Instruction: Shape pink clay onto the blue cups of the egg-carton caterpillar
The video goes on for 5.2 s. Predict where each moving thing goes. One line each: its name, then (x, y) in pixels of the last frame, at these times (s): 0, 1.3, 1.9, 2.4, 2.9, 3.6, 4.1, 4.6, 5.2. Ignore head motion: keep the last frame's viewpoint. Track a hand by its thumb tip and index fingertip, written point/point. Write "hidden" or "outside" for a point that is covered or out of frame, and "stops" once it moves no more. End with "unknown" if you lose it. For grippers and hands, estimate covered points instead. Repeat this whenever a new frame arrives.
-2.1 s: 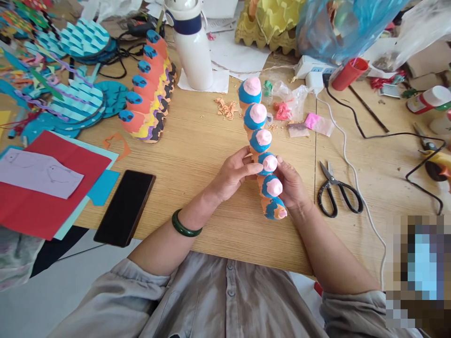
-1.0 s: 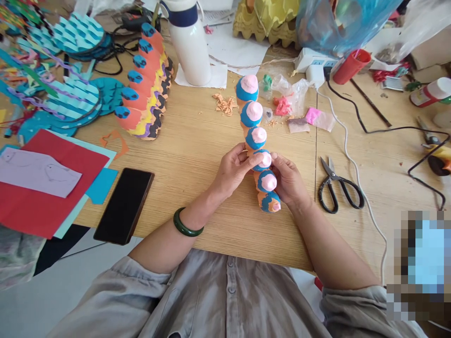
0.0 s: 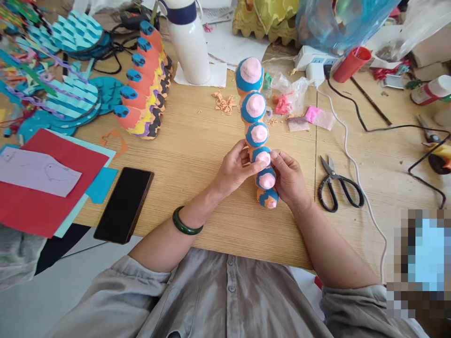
blue and pink egg-carton caterpillar: (258, 141) (271, 134) (271, 134) (267, 135) stops
left hand: (272, 163)/(259, 147) (269, 161)/(265, 130) (265, 152)/(268, 132) (262, 149)/(267, 135) (262, 149)/(265, 135) (264, 158)/(263, 133) (259, 148)/(263, 131) (261, 150)/(263, 132) (261, 150)/(259, 136)

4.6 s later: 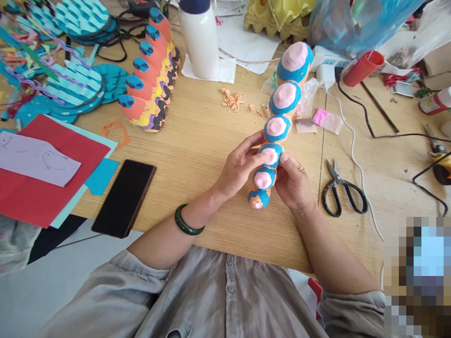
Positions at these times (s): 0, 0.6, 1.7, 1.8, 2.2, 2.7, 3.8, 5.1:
blue and pink egg-carton caterpillar: (276, 134) (275, 134) (267, 142) (266, 143) (267, 142) (269, 141) (264, 153) (269, 162)
left hand: (270, 151)/(272, 132) (271, 151)/(268, 136) (276, 153)/(270, 147) (279, 156)/(270, 146) (279, 156)/(268, 144) (275, 153)/(273, 141) (263, 138)/(256, 154) (271, 145)/(269, 154)
right hand: (281, 152)/(273, 161) (282, 153)/(275, 163) (277, 153)/(276, 170) (277, 154)/(275, 170) (279, 152)/(277, 166) (281, 151)/(279, 166) (287, 146)/(272, 158) (277, 152)/(275, 164)

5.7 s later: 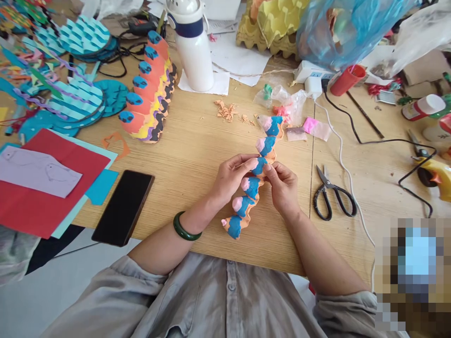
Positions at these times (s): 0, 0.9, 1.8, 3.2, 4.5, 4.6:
blue and pink egg-carton caterpillar: (256, 175) (276, 171) (265, 152) (266, 153) stops
left hand: (259, 157)/(260, 158) (269, 168)/(273, 171) (263, 164)/(258, 143) (267, 167)/(261, 148) (261, 165)/(260, 138) (262, 166)/(261, 138)
right hand: (265, 163)/(262, 176) (287, 152)/(280, 164) (274, 158)/(263, 164) (271, 159)/(268, 170) (275, 163)/(266, 164) (276, 163)/(268, 165)

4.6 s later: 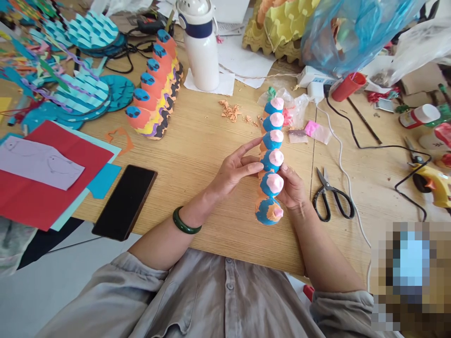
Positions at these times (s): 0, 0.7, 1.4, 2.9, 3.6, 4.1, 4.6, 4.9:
left hand: (265, 165)/(265, 138) (267, 167)/(262, 143) (266, 159)/(258, 144) (256, 150)/(262, 155) (267, 164)/(260, 144) (265, 164)/(265, 153) (261, 156)/(265, 153) (258, 153)/(260, 159)
right hand: (279, 162)/(271, 165) (276, 162)/(270, 167) (267, 167)/(268, 168) (264, 167)/(264, 169) (271, 164)/(270, 171) (264, 168)/(262, 169) (257, 173)/(257, 177) (256, 171)/(256, 175)

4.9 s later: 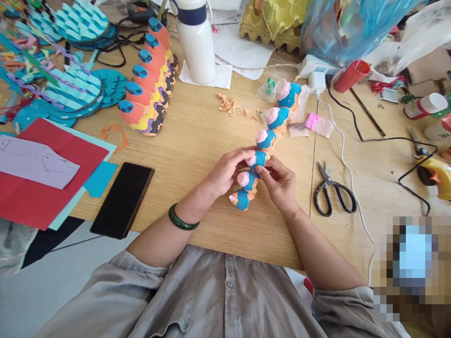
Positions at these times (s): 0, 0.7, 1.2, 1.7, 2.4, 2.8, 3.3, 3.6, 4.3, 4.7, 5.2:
blue and pink egg-carton caterpillar: (264, 148) (262, 150) (261, 150) (264, 146) (263, 141) (269, 136) (269, 135) (269, 138) (268, 137) (267, 137) (270, 132)
left hand: (257, 148)/(260, 154) (259, 146)/(261, 140) (262, 150)/(259, 140) (269, 162)/(256, 132) (268, 156)/(252, 130) (269, 162)/(268, 139) (270, 167)/(267, 140) (270, 164)/(271, 141) (269, 164)/(273, 145) (273, 165)/(271, 144) (276, 166)/(266, 137)
right hand: (256, 166)/(256, 171) (269, 159)/(266, 168) (270, 156)/(265, 162) (271, 151)/(268, 156) (274, 162)/(267, 169) (275, 166)/(270, 172) stops

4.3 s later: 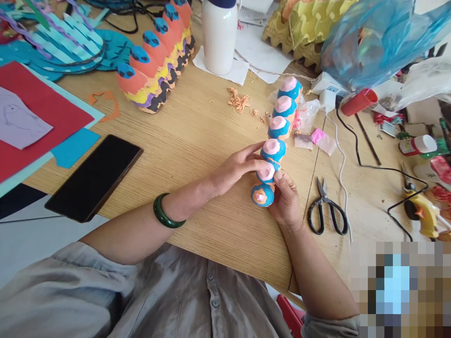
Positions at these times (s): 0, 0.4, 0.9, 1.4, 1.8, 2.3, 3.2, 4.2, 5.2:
blue and pink egg-carton caterpillar: (276, 139) (275, 139) (279, 133) (279, 133) (275, 138) (273, 145) (278, 149) (286, 150) (274, 134)
left hand: (273, 167)/(279, 150) (277, 169)/(277, 148) (280, 170)/(273, 140) (285, 185)/(273, 138) (280, 166)/(273, 140) (278, 159)/(275, 144) (275, 175)/(275, 144) (283, 201)/(286, 162) (264, 145)/(264, 153)
right hand: (276, 170)/(271, 180) (278, 170)/(272, 179) (277, 171)/(271, 179) (281, 171)/(274, 182) (280, 170)/(272, 174) (285, 165)/(275, 169) (283, 165)/(272, 167) (295, 160)/(282, 162) (279, 163)/(274, 169)

